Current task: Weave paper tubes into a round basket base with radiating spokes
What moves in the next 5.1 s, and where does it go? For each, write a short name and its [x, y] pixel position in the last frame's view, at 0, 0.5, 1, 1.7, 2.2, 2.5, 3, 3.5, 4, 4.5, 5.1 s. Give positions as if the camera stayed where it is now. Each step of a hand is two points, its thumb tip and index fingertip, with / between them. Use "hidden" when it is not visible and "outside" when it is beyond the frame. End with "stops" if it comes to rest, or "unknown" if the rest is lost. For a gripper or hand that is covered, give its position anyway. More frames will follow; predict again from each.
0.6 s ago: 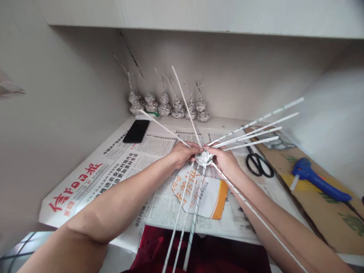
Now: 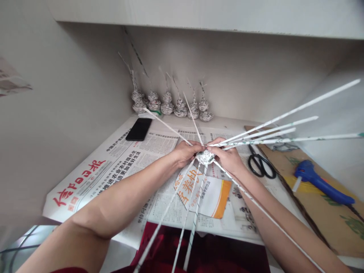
woven paper-tube basket with radiating spokes: [205, 156] [205, 155] [204, 158] [204, 159] [202, 154] [202, 154] [202, 153] [203, 154] [212, 155] [205, 164] [205, 164]
left hand: [208, 148]/[203, 150] [206, 148]/[201, 148] [207, 149]/[205, 148] [209, 146]/[204, 151] [206, 141]/[200, 148] [207, 142]/[202, 146] [208, 144]/[205, 145] [208, 144]/[205, 145] [207, 146]/[207, 144] [209, 148]/[202, 149] [208, 156]/[204, 151]

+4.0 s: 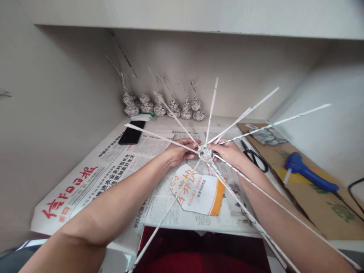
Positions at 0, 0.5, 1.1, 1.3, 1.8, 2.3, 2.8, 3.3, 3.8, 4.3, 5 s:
woven paper-tube basket with radiating spokes: [205, 153] [199, 163] [199, 163] [197, 158] [196, 157] [196, 156] [197, 156] [193, 157] [196, 157] stops
left hand: [200, 145]/[200, 143] [202, 147]/[195, 148] [202, 155]/[197, 150] [198, 150]/[195, 146] [200, 149]/[196, 147] [198, 147]/[196, 145] [199, 147]/[196, 145] [197, 148]/[194, 145] [199, 149]/[196, 144] stops
right hand: [206, 145]/[207, 146] [200, 152]/[200, 151] [200, 153]/[200, 152] [198, 151]/[202, 150] [198, 148]/[203, 150] [199, 146]/[202, 148] [198, 148]/[203, 148] [197, 152]/[199, 148] [197, 147]/[202, 148] [199, 145]/[202, 150] [198, 148]/[201, 148]

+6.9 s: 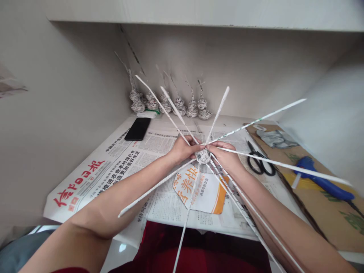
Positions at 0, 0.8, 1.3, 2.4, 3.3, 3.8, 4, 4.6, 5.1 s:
left hand: [205, 147]/[202, 146] [200, 150]/[204, 143] [210, 147]/[203, 146] [208, 149]/[200, 146] [205, 147]/[199, 147] [205, 149]/[200, 147] [207, 152]/[201, 148] [197, 142]/[196, 139] [199, 141]/[197, 138]
right hand: [206, 145]/[207, 147] [209, 145]/[212, 146] [204, 151]/[206, 152] [205, 150]/[207, 152] [207, 146]/[206, 149] [207, 147]/[207, 149] [207, 147]/[207, 150] [207, 149]/[204, 145] [201, 150]/[201, 144]

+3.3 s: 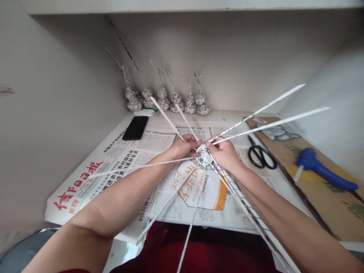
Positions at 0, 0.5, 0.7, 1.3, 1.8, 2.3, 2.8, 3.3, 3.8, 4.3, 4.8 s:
woven paper-tube basket with radiating spokes: [204, 156] [204, 156] [205, 157] [199, 146] [200, 146] [204, 147] [204, 147] [206, 148] [206, 149] [207, 149] [210, 146]
left hand: [204, 144]/[198, 143] [204, 145]/[199, 143] [206, 148]/[200, 144] [196, 138]/[194, 135] [198, 137]/[195, 134] [202, 139]/[200, 137] [203, 139]/[199, 136] [203, 140]/[201, 138] [204, 141]/[202, 139] [205, 141]/[203, 139] [202, 151]/[206, 137]
right hand: [206, 142]/[206, 145] [206, 143]/[206, 145] [206, 143]/[207, 146] [206, 145]/[203, 142] [200, 146]/[200, 140] [206, 138]/[207, 140] [207, 138]/[208, 139] [208, 137]/[208, 139] [207, 139]/[208, 140] [209, 138]/[210, 138] [212, 137]/[212, 136]

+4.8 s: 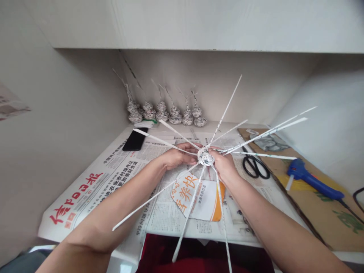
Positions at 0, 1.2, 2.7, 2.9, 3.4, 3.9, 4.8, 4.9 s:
woven paper-tube basket with radiating spokes: [206, 156] [202, 160] [200, 160] [201, 160] [200, 160] [202, 161] [196, 156] [196, 156]
left hand: [198, 161]/[202, 148] [202, 151]/[197, 151] [200, 152]/[198, 153] [201, 151]/[198, 152] [199, 148]/[199, 152] [200, 149]/[200, 153] [197, 147]/[193, 150] [197, 147]/[194, 149]
right hand: [208, 148]/[208, 147] [201, 153]/[202, 153] [200, 152]/[202, 151] [200, 152]/[202, 152] [200, 152]/[201, 153] [202, 150]/[205, 150] stops

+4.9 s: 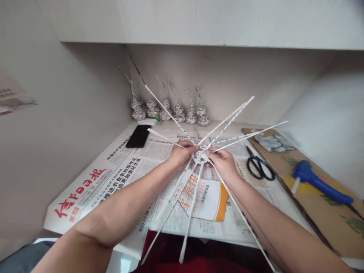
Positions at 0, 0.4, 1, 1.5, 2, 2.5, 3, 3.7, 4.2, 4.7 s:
woven paper-tube basket with radiating spokes: [200, 155] [201, 157] [202, 158] [203, 158] [201, 157] [202, 158] [201, 158] [204, 159] [213, 158] [205, 161]
left hand: [201, 147]/[197, 148] [202, 148]/[199, 148] [204, 149]/[202, 146] [204, 148]/[201, 145] [202, 148]/[202, 146] [203, 151]/[204, 148] [204, 149]/[199, 151] [206, 150]/[203, 149] [205, 153]/[206, 148] [206, 151]/[201, 151]
right hand: [205, 150]/[207, 150] [207, 147]/[208, 151] [208, 147]/[209, 155] [211, 144]/[210, 153] [204, 150]/[207, 151] [207, 148]/[207, 152] [206, 150]/[207, 152] [208, 148]/[207, 150] [213, 147]/[216, 150] [206, 150]/[209, 151]

